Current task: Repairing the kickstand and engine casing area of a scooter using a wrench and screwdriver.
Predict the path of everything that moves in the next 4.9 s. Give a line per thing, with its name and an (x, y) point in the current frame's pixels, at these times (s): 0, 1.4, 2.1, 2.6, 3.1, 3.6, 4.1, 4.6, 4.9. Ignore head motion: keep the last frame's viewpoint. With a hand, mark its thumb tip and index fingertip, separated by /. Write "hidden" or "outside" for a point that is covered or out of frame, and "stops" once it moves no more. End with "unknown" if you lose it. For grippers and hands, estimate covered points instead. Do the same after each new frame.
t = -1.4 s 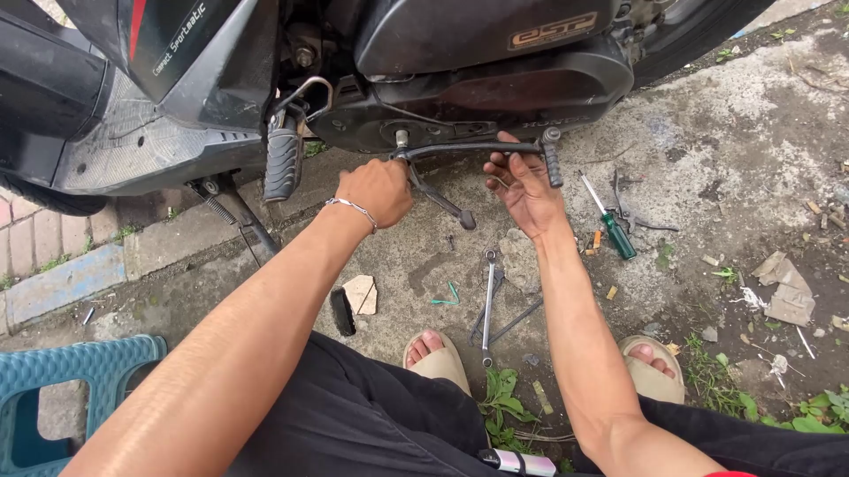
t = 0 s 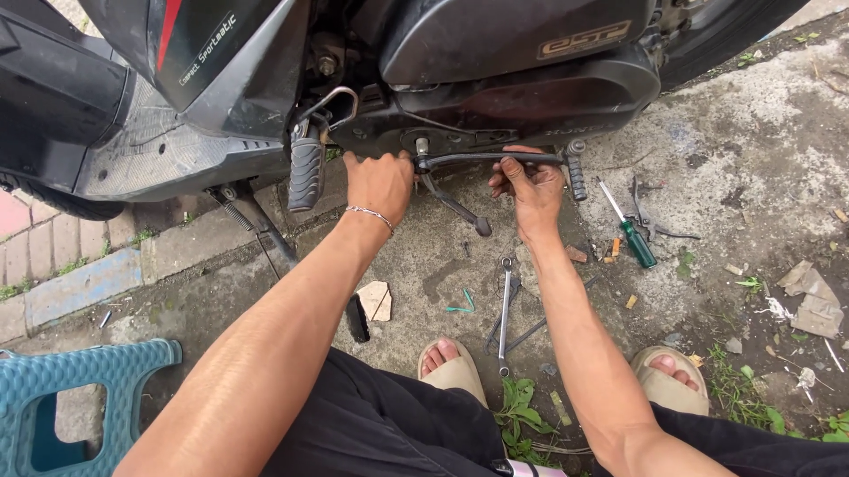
left hand: (392, 176)/(399, 164) (397, 169)/(400, 167) (411, 173)/(402, 163) (418, 173)/(396, 170) (404, 169)/(394, 174) (406, 168)/(398, 169) (418, 170)/(402, 165) stops
right hand: (503, 159)/(506, 152) (431, 163)/(441, 168) (471, 157)/(464, 154) (471, 156)/(465, 153) (464, 153)/(462, 151) (461, 152)/(457, 151) (466, 152)/(457, 150) (468, 150)/(460, 151) (459, 154)/(451, 147)

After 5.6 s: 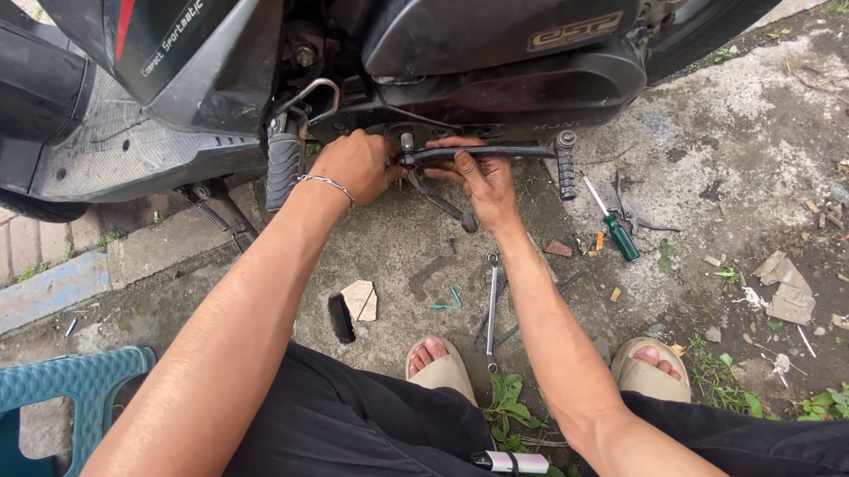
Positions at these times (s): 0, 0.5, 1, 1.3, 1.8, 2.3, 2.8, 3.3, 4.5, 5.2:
black kick-start lever: (494, 150) (483, 181) (482, 166) (481, 155) (480, 152) (487, 162) (489, 153) (486, 162) (487, 160) (489, 151)
left hand: (402, 170)/(391, 162) (410, 190)/(391, 178) (395, 169)/(382, 163) (395, 169)/(380, 171) (387, 176)/(387, 171) (400, 172)/(385, 172) (397, 173)/(379, 177) (380, 172)/(370, 172) (398, 169)/(392, 149) (396, 167)/(387, 141)
right hand: (457, 148)/(441, 141) (453, 181)/(446, 171) (453, 162)/(445, 149) (452, 155)/(440, 147) (452, 151)/(441, 146) (455, 160)/(447, 156) (449, 154)/(442, 150) (450, 163)/(444, 154) (442, 158)/(441, 150) (440, 153)/(441, 143)

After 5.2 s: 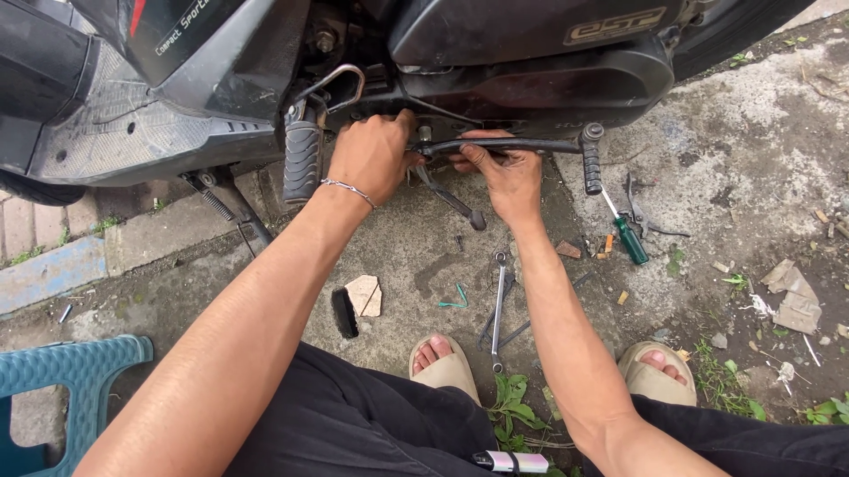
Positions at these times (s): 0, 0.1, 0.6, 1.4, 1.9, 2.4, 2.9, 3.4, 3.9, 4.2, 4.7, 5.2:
black kick-start lever: (515, 143) (514, 141) (514, 141) (509, 125) (509, 125) (509, 125) (509, 125) (509, 125) (490, 127) (485, 125) (488, 119) (494, 119)
left hand: (413, 157)/(405, 129) (410, 158)/(403, 129) (410, 154)/(409, 140) (422, 176)/(401, 169) (446, 126)/(441, 111) (452, 153)/(447, 114) (521, 194)/(525, 176) (528, 156)/(529, 136) (386, 130)/(400, 138) (385, 133)/(394, 138) (384, 126)/(385, 124) (380, 125)/(385, 121)
right hand: (461, 144)/(463, 134) (461, 143)/(464, 136) (463, 140)/(462, 136) (440, 176)/(451, 190) (466, 189)/(467, 172) (462, 145)/(467, 136) (490, 222)/(490, 222) (498, 213)/(489, 214) (565, 148)/(590, 125) (555, 136)/(552, 127) (551, 131)/(550, 124) (551, 129)/(549, 120)

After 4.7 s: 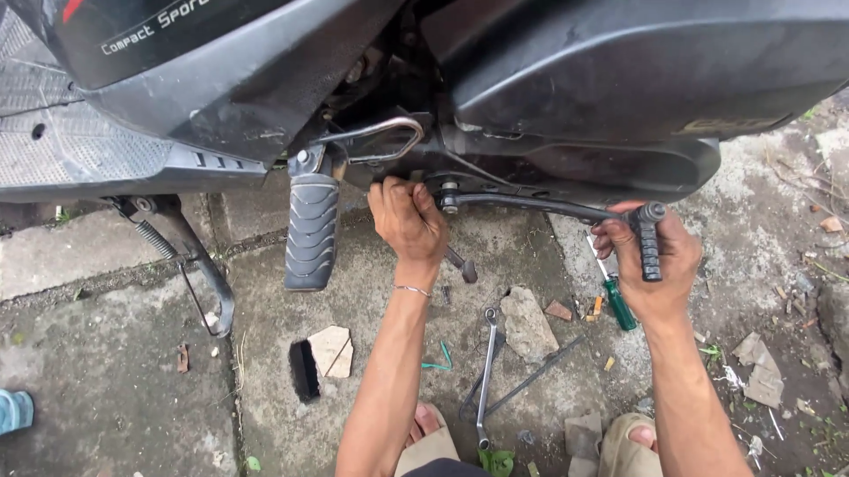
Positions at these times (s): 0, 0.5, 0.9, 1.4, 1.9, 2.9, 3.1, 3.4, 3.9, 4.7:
small metal bolt: (446, 293) (446, 293) (446, 293) (446, 293) (446, 293) (454, 261) (431, 243) (415, 195) (411, 190) hidden
left hand: (417, 192)/(414, 187) (415, 192)/(416, 184) (414, 184)/(418, 179) (421, 191)/(425, 180) (429, 206)/(433, 204) (448, 279)/(442, 255) (428, 261)/(423, 242) (419, 219)/(414, 202) (425, 218)/(433, 208) (443, 231)/(421, 207)
right hand: (614, 222)/(613, 213) (613, 219)/(613, 210) (614, 220)/(617, 208) (612, 227)/(607, 212) (553, 244)/(543, 242) (457, 280)/(461, 253) (446, 294)/(450, 230) (566, 362)/(535, 296) (648, 320)/(616, 265) (632, 289)/(634, 270)

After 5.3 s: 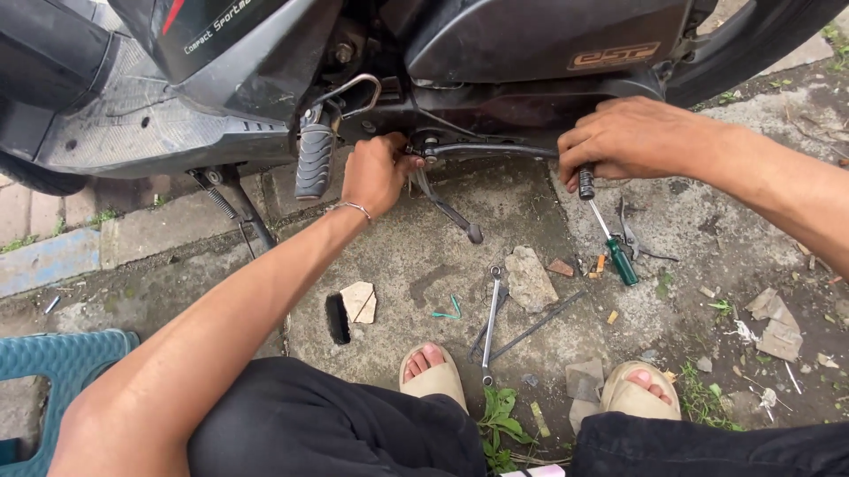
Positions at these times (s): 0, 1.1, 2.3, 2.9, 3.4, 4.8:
left hand: (420, 162)/(409, 152) (410, 148)/(408, 149) stops
right hand: (589, 177)/(577, 178) (568, 196)/(581, 190) (561, 203)/(559, 189) (561, 198)/(558, 184) (516, 349)/(493, 321) (615, 192)/(562, 196)

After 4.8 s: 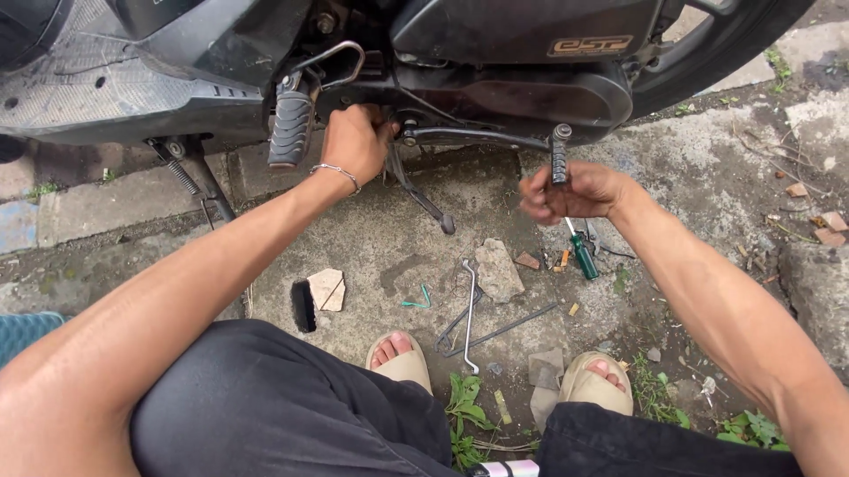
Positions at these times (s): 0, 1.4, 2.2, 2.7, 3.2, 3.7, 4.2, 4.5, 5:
silver ring wrench: (470, 315) (470, 315) (467, 308) (420, 286) (381, 212) (399, 178) (411, 195) (390, 202) (381, 200)
left hand: (394, 127)/(384, 131) (401, 123)/(399, 146) (399, 116)/(389, 142) (401, 130)/(373, 185) (306, 214)/(293, 194) (355, 250)/(325, 260) (395, 268)/(359, 251) (370, 269)/(337, 249) (377, 241)/(354, 236)
right hand: (582, 183)/(534, 186) (559, 122)/(507, 160) (474, 336)/(450, 317) (433, 280)/(411, 271) (351, 207)/(343, 208) (393, 144)/(354, 158) (425, 137)/(360, 145) (385, 159)/(349, 170) (371, 151)/(345, 158)

